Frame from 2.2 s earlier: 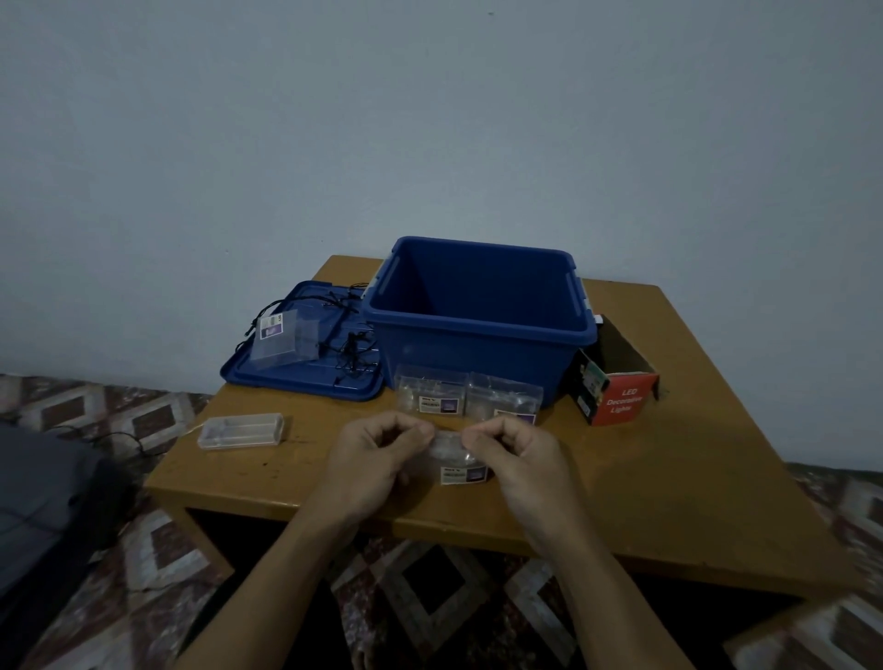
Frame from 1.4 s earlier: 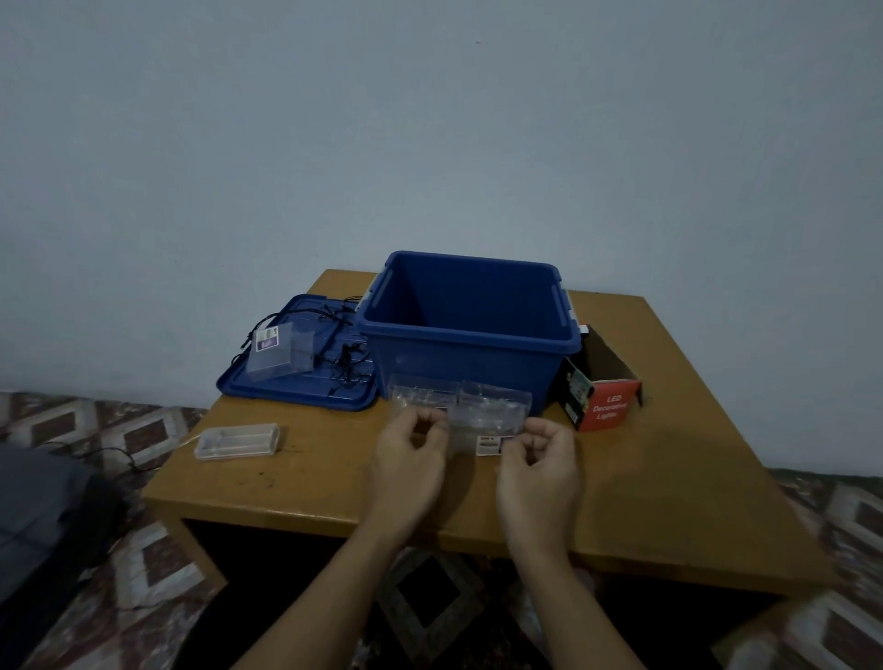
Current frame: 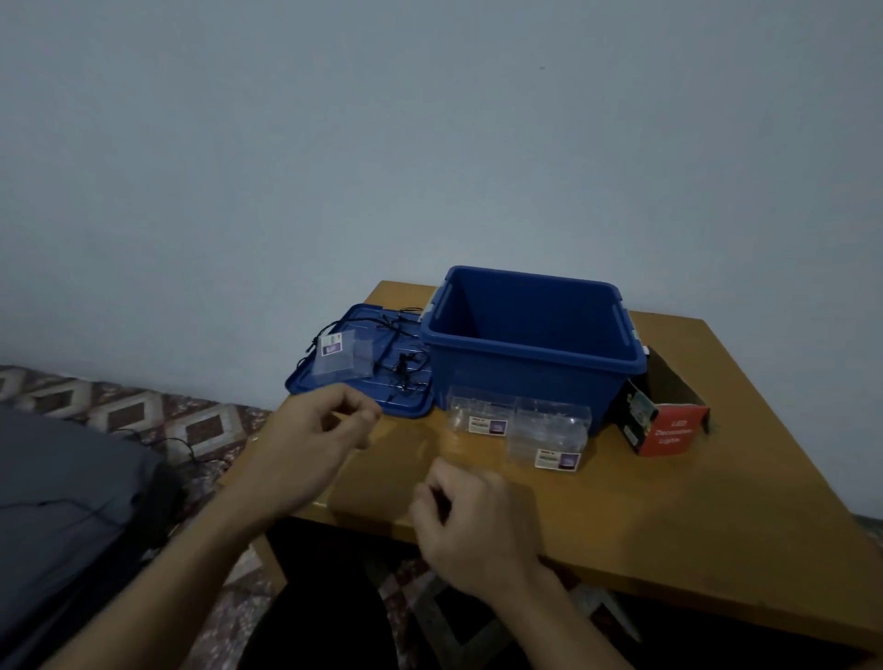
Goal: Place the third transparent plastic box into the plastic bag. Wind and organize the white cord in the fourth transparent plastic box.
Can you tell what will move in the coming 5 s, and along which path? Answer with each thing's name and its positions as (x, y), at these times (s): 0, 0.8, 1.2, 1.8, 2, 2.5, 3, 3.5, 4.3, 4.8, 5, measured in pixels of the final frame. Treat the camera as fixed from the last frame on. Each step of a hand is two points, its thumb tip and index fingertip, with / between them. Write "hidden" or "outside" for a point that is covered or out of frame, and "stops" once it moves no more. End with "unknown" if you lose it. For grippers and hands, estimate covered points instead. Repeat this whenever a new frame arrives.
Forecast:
clear battery box with white light cord: hidden (285, 455) (340, 468) (530, 498) (520, 515) (521, 510) (510, 509) (510, 449) (534, 426) (498, 512) (489, 542)
left hand: (370, 406)/(380, 417) (264, 455)/(268, 461) (305, 442)/(297, 473) (464, 474)/(475, 522) (459, 467)/(474, 500) (458, 436)/(479, 451) (476, 466)/(484, 490) (496, 460)/(540, 485) (546, 493)/(549, 556) (534, 427)/(504, 482) (507, 390)/(489, 452)
right hand: (417, 484)/(439, 513) (302, 468)/(301, 434) (326, 489)/(342, 455) (472, 482)/(521, 463) (484, 478)/(517, 469) (504, 478)/(498, 460) (543, 493)/(527, 459) (553, 481)/(548, 423) (552, 431)/(573, 408) (522, 515)/(535, 472) (523, 565)/(534, 504)

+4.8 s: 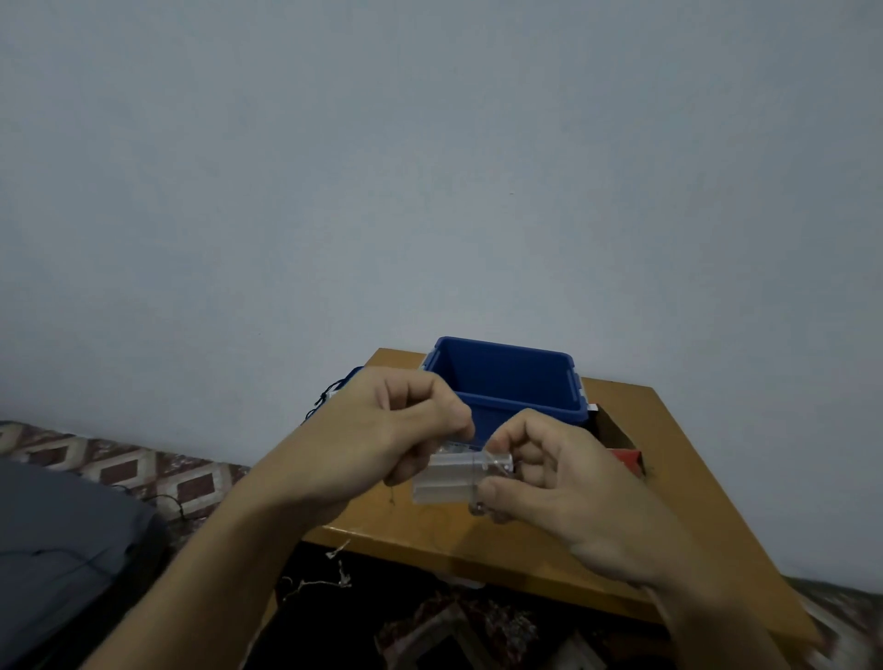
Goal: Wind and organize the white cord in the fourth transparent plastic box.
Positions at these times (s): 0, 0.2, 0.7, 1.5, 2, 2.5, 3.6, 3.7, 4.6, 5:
clear battery box with white light cord: (462, 477) (457, 494) (486, 409) (481, 415) (500, 399) (515, 403) (507, 389) (506, 391) (501, 398) (513, 391)
left hand: (477, 413)/(462, 445) (467, 401)/(456, 435) (488, 434)/(503, 422) (489, 446)/(486, 466) (485, 437)/(473, 475) (485, 437)/(472, 466) (491, 442)/(498, 440) (491, 434)/(499, 438) (496, 431)/(489, 455) (473, 431)/(471, 461)
right hand: (478, 485)/(487, 461) (476, 505)/(484, 476) (511, 433)/(506, 414) (500, 426)/(499, 401) (513, 408)/(515, 381) (531, 411)/(531, 393) (530, 411)/(522, 369) (530, 411)/(517, 370) (519, 411)/(516, 378) (530, 406)/(530, 376)

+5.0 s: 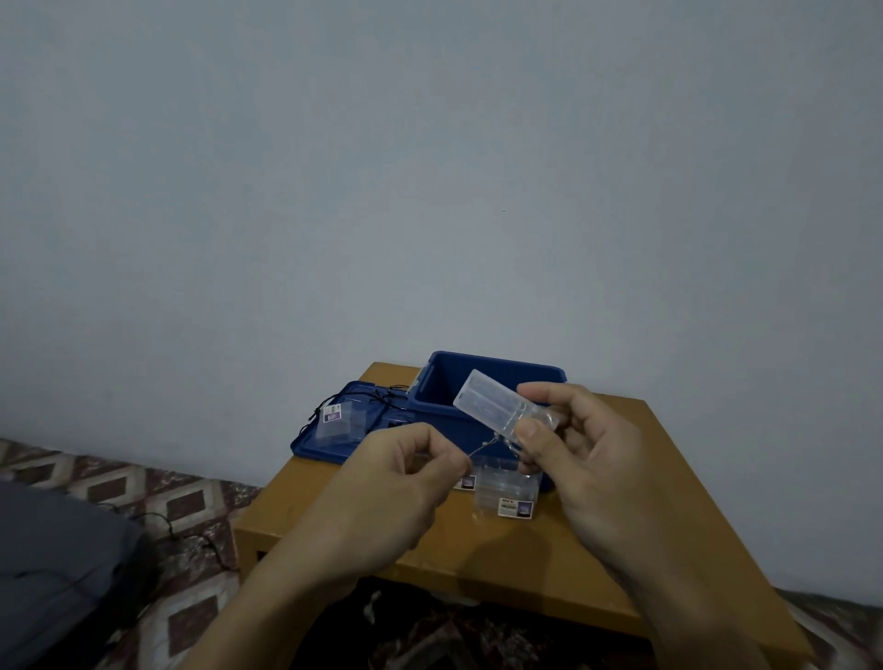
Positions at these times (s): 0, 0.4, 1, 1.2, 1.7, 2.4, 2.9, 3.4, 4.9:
clear battery box with white light cord: (504, 407) (504, 409) (468, 483) (467, 496) (477, 424) (481, 427) (501, 410) (502, 425) (480, 422)
left hand: (464, 447)/(463, 477) (449, 437)/(447, 475) (461, 425)/(457, 441) (467, 438)/(457, 458) (478, 452)/(498, 438) (473, 448)/(497, 452) (466, 433)/(480, 454) (468, 455)/(460, 484) (468, 439)/(429, 484)
right hand: (521, 422)/(520, 392) (523, 420)/(521, 395) (484, 477)/(473, 457) (487, 497)/(469, 471) (495, 436)/(488, 401) (505, 444)/(488, 404) (514, 421)/(509, 389) (515, 434)/(505, 400) (505, 444)/(491, 384)

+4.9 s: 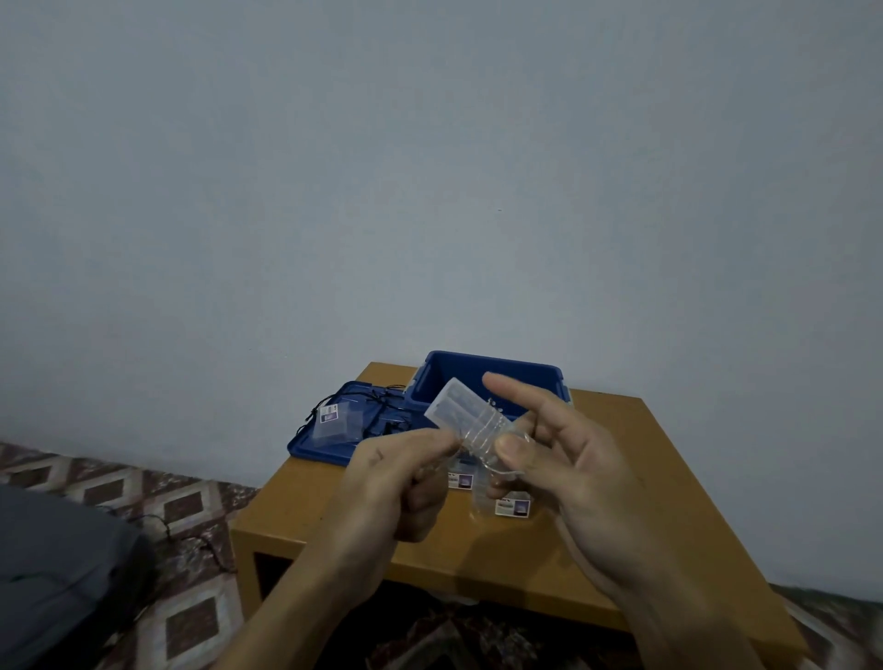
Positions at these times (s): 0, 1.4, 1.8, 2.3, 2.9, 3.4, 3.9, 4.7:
clear battery box with white light cord: (475, 421) (481, 430) (505, 414) (512, 414) (477, 475) (470, 501) (481, 423) (479, 422)
left hand: (462, 439)/(423, 484) (472, 437)/(505, 474) (453, 443)/(477, 461) (445, 444)/(466, 473) (469, 439)/(462, 462) (473, 450)/(469, 464) (463, 444)/(478, 444) (464, 423)/(481, 454)
right hand: (500, 443)/(485, 383) (498, 441)/(489, 409) (521, 422)/(516, 390) (530, 425)/(526, 393) (493, 463)/(473, 439) (495, 510)/(466, 471) (491, 442)/(489, 409) (499, 438)/(494, 408)

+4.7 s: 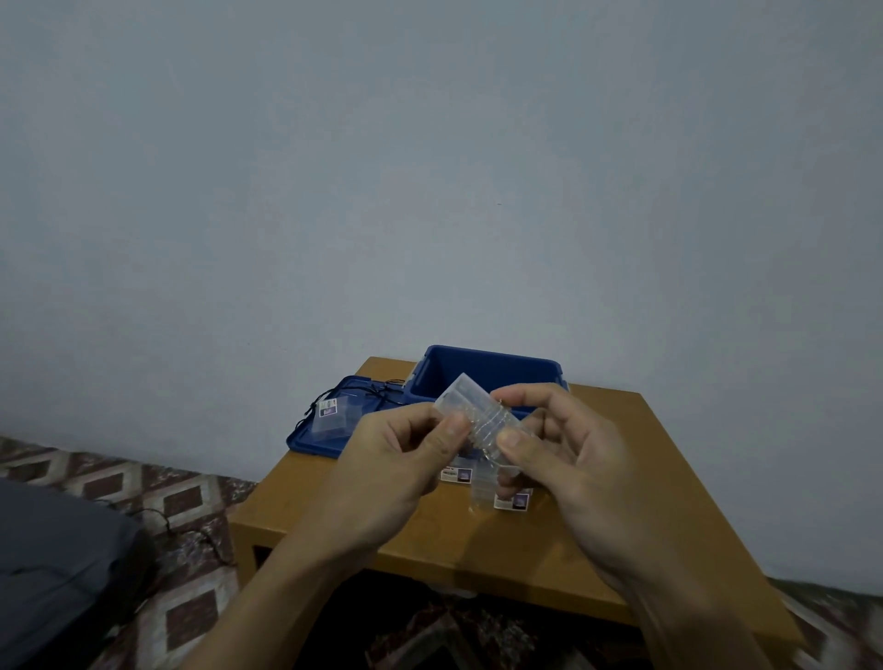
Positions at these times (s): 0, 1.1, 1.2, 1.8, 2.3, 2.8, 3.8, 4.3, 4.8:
clear battery box with white light cord: (479, 414) (483, 434) (489, 436) (465, 483) (471, 458) (483, 426) (461, 443) (465, 454) (474, 475)
left hand: (463, 415)/(481, 446) (451, 441)/(440, 469) (448, 438)/(439, 467) (453, 397)/(451, 412) (455, 442)/(460, 456) (454, 436)/(467, 458) (454, 426)/(470, 440) (453, 433)/(479, 419) (458, 455)/(492, 446)
right hand: (498, 431)/(494, 401) (495, 439)/(483, 412) (498, 440)/(488, 416) (475, 483)/(459, 460) (498, 474)/(477, 440) (508, 448)/(496, 416) (463, 453)/(469, 427) (477, 441)/(470, 407) (475, 472)/(470, 445)

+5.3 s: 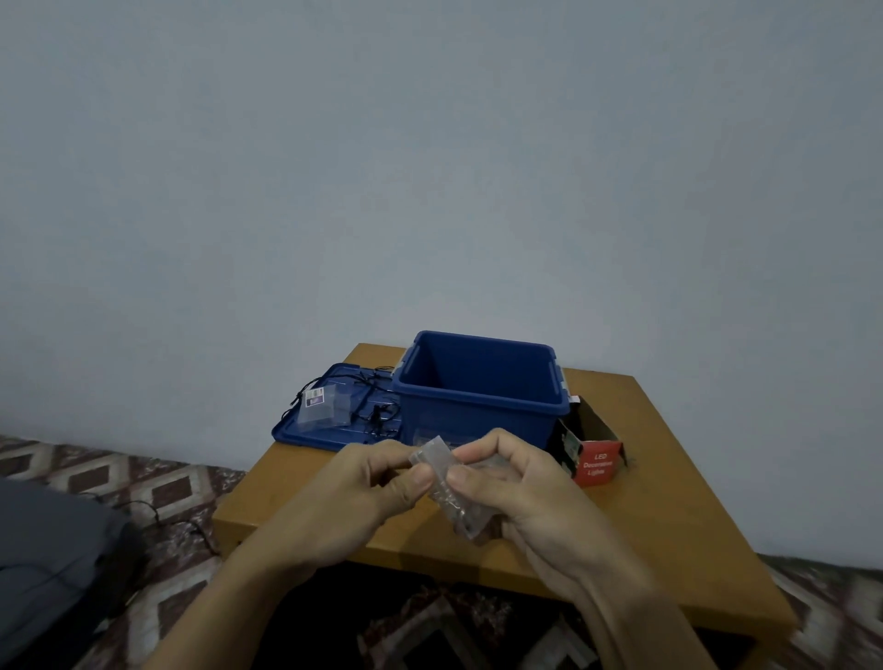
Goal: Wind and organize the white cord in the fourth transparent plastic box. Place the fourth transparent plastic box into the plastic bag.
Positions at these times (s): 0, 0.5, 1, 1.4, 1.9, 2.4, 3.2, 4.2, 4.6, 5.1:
clear battery box with white light cord: (454, 488) (349, 439) (326, 411) (332, 406) (354, 426) (486, 488) (458, 456) (448, 495) stops
clear plastic bag with purple label: (324, 403) (324, 403) (311, 407) (311, 413) (318, 424) (438, 491) (462, 510) (453, 509) (456, 513) (453, 505)
left hand: (434, 464)/(446, 498) (317, 369)/(329, 381) (319, 374)/(322, 381) (321, 383)/(323, 381) (304, 410)/(304, 409) (425, 488)/(438, 448) (445, 488)/(453, 479) (449, 505)/(453, 469) (452, 509)/(459, 506) (430, 479)/(431, 470)
right hand: (441, 475)/(451, 468) (348, 432)/(352, 434) (331, 403)/(331, 406) (336, 395)/(345, 396) (353, 410)/(364, 410) (474, 483)/(492, 480) (458, 467)/(472, 462) (449, 497)/(446, 487) (466, 505)/(452, 507) (483, 490)/(476, 491)

